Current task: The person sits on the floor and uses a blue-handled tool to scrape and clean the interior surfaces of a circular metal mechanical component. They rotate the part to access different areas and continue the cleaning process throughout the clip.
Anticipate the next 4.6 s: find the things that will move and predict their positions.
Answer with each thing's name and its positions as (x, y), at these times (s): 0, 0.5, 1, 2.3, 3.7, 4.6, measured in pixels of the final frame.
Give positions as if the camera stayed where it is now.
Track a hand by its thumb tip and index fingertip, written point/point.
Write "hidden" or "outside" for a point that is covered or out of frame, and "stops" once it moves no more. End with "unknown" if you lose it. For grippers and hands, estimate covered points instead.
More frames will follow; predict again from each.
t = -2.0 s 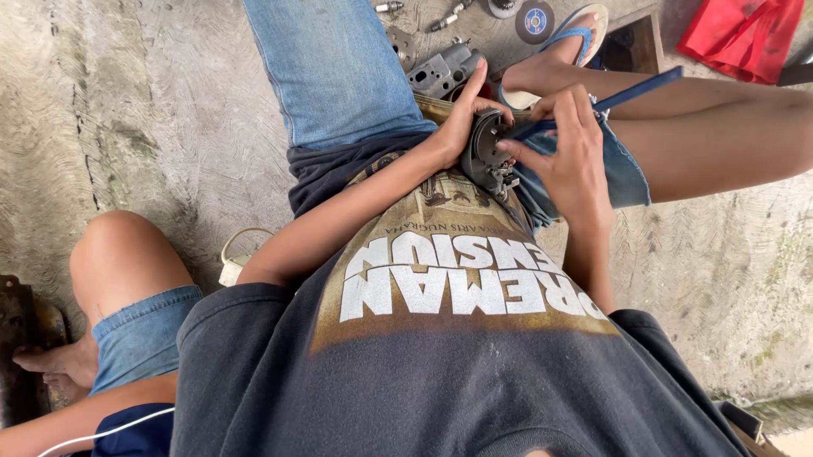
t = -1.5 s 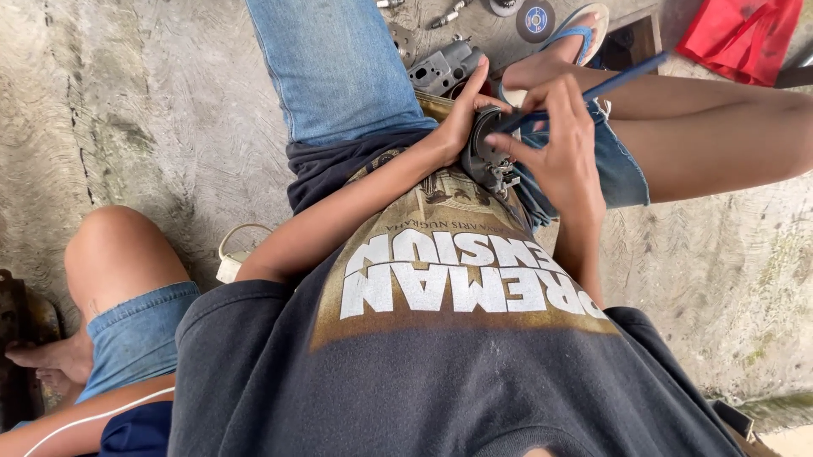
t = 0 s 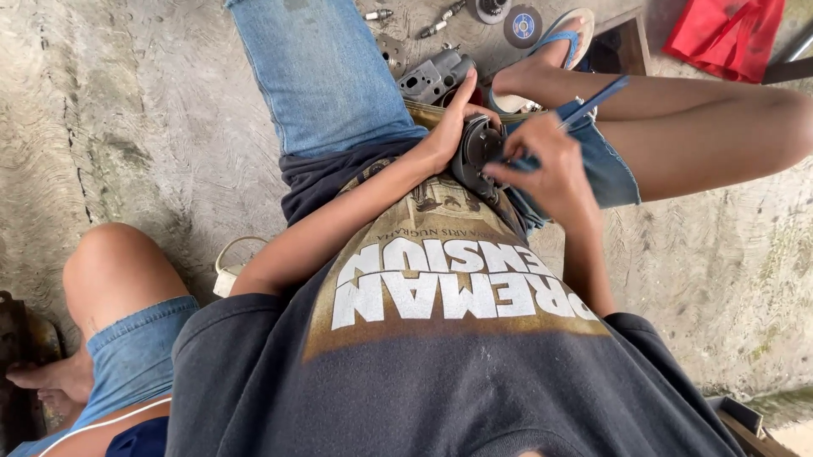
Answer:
blue scraping blade: (567, 121) (558, 124) (554, 129) (632, 105) (567, 113) (577, 106)
left hand: (474, 73)/(508, 123) (475, 71)/(497, 133) (474, 69)/(499, 131) (474, 73)/(507, 97) (477, 73)/(500, 134) (475, 77)/(477, 75)
right hand: (488, 165)/(508, 156) (476, 175)/(499, 167) (469, 182)/(494, 173) (541, 123)/(576, 121) (488, 164)/(506, 147) (491, 145)/(515, 133)

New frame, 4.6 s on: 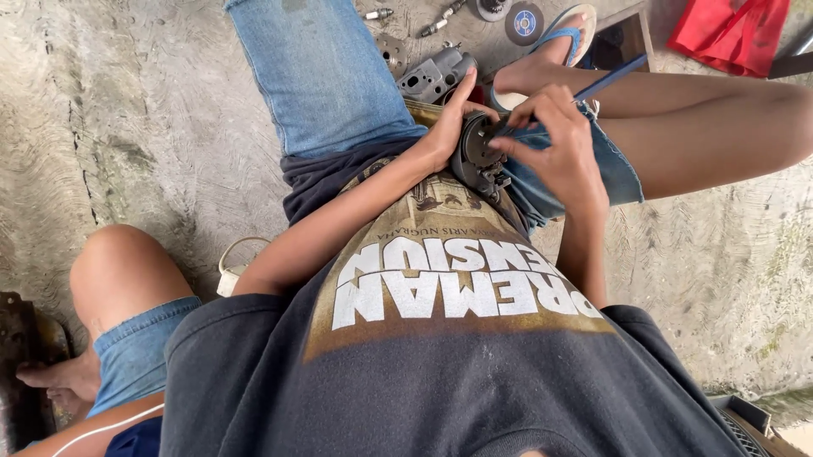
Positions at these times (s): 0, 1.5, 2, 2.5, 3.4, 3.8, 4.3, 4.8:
blue scraping blade: (577, 98) (566, 131) (562, 112) (563, 122) (560, 110) (585, 107) (585, 101) (553, 109)
left hand: (473, 71)/(477, 68) (472, 67)/(502, 127) (465, 62)/(509, 124) (455, 58)/(514, 127) (468, 61)/(517, 119) (461, 60)/(506, 111) (460, 65)/(502, 111) (458, 60)/(503, 104)
right hand: (490, 140)/(514, 127) (494, 156)/(507, 133) (482, 142)/(482, 114) (482, 156)/(492, 111) (470, 156)/(484, 119) (482, 137)/(500, 104) (488, 135)/(504, 95) (464, 169)/(469, 135)

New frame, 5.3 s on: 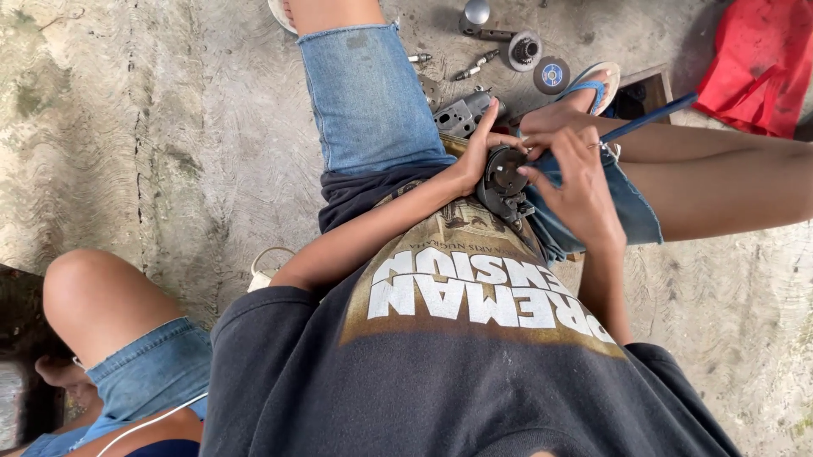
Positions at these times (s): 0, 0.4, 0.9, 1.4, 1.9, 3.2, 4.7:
blue scraping blade: (610, 135) (593, 146) (579, 141) (574, 148) (590, 143) (598, 134) (607, 130)
left hand: (490, 103)/(530, 145) (487, 94)/(523, 140) (496, 102)/(529, 146) (490, 97)/(527, 151) (493, 105)/(526, 156) (500, 102)/(532, 146) (495, 101)/(529, 126)
right hand: (514, 172)/(526, 148) (511, 174)/(528, 146) (490, 191)/(499, 170) (491, 196)/(497, 180) (501, 182)/(508, 167) (517, 172)/(542, 154) (524, 154)/(547, 145)

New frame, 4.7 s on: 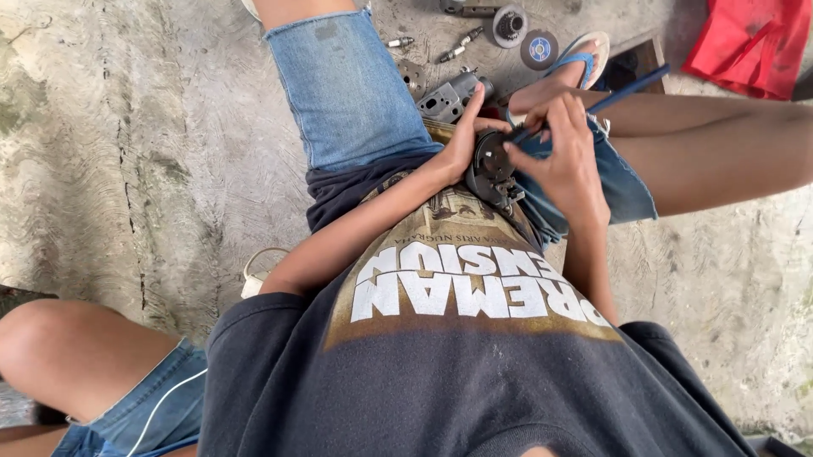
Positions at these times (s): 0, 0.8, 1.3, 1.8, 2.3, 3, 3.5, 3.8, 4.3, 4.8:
blue scraping blade: (591, 109) (584, 115) (565, 123) (555, 124) (555, 124) (575, 119) (575, 119) (561, 124) (569, 118) (566, 113)
left hand: (476, 86)/(514, 108) (481, 84)/(521, 127) (477, 79)/(514, 127) (481, 88)/(522, 138) (480, 90)/(521, 136) (484, 90)/(524, 133) (481, 83)/(518, 126) (482, 89)/(522, 135) (485, 89)/(523, 128) (478, 89)/(520, 148)
right hand: (507, 140)/(529, 129) (509, 153)/(530, 129) (493, 174)/(510, 152) (482, 181)/(502, 154) (481, 181)/(498, 157) (494, 160)/(514, 142) (497, 163)/(517, 144) (481, 178)/(501, 157) (490, 164)/(511, 144) (490, 159)/(507, 138)

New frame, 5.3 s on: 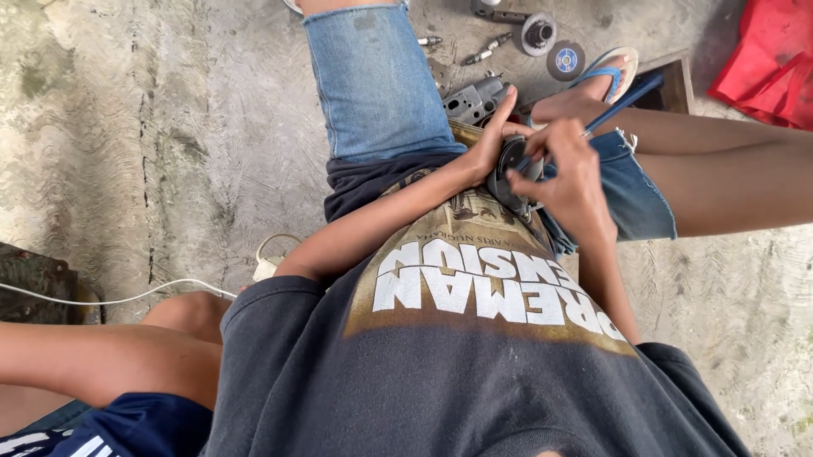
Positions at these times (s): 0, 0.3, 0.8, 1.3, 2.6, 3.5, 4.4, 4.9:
blue scraping blade: (592, 126) (583, 131) (590, 123) (604, 123) (589, 118) (609, 120) (597, 123) (613, 116)
left hand: (511, 90)/(539, 158) (516, 94)/(521, 90) (512, 90)/(538, 159) (513, 90)/(549, 151) (513, 86)/(528, 156) (514, 90)/(549, 145) (512, 90)/(546, 152) (506, 90)/(519, 96)
right hand: (511, 172)/(530, 152) (509, 180)/(526, 163) (511, 167)/(530, 151) (519, 160)/(539, 141) (513, 164)/(538, 150) (524, 161)/(549, 143) (515, 167)/(535, 149) (532, 150)/(555, 140)

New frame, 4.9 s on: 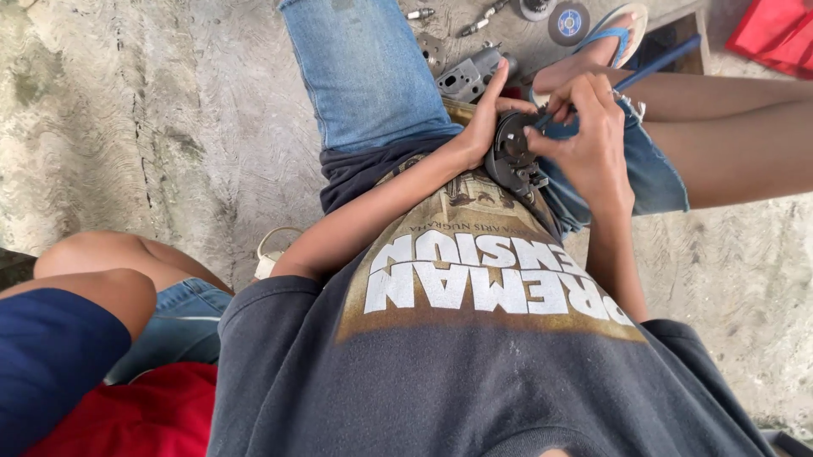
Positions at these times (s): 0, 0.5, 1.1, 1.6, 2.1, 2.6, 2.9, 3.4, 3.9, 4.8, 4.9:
blue scraping blade: (617, 86) (592, 96) (617, 88) (595, 98) (590, 94) (589, 97) (583, 102) (594, 96) (620, 112) (587, 119) (602, 108)
left hand: (501, 64)/(517, 69) (504, 62)/(544, 123) (502, 66)/(510, 61) (506, 68)/(529, 69) (504, 63)/(538, 137) (507, 64)/(519, 130) (509, 68)/(535, 137) (513, 66)/(527, 140) (508, 65)/(543, 134) (513, 65)/(534, 129) (506, 67)/(540, 121)
right hand: (531, 128)/(555, 116) (514, 151)/(533, 130) (529, 128)/(552, 118) (514, 154)/(533, 136) (503, 163)/(519, 143) (503, 158)/(520, 148) (496, 163)/(513, 154) (508, 146)/(531, 137) (530, 155)/(559, 141) (495, 167)/(518, 160) (511, 150)/(539, 140)

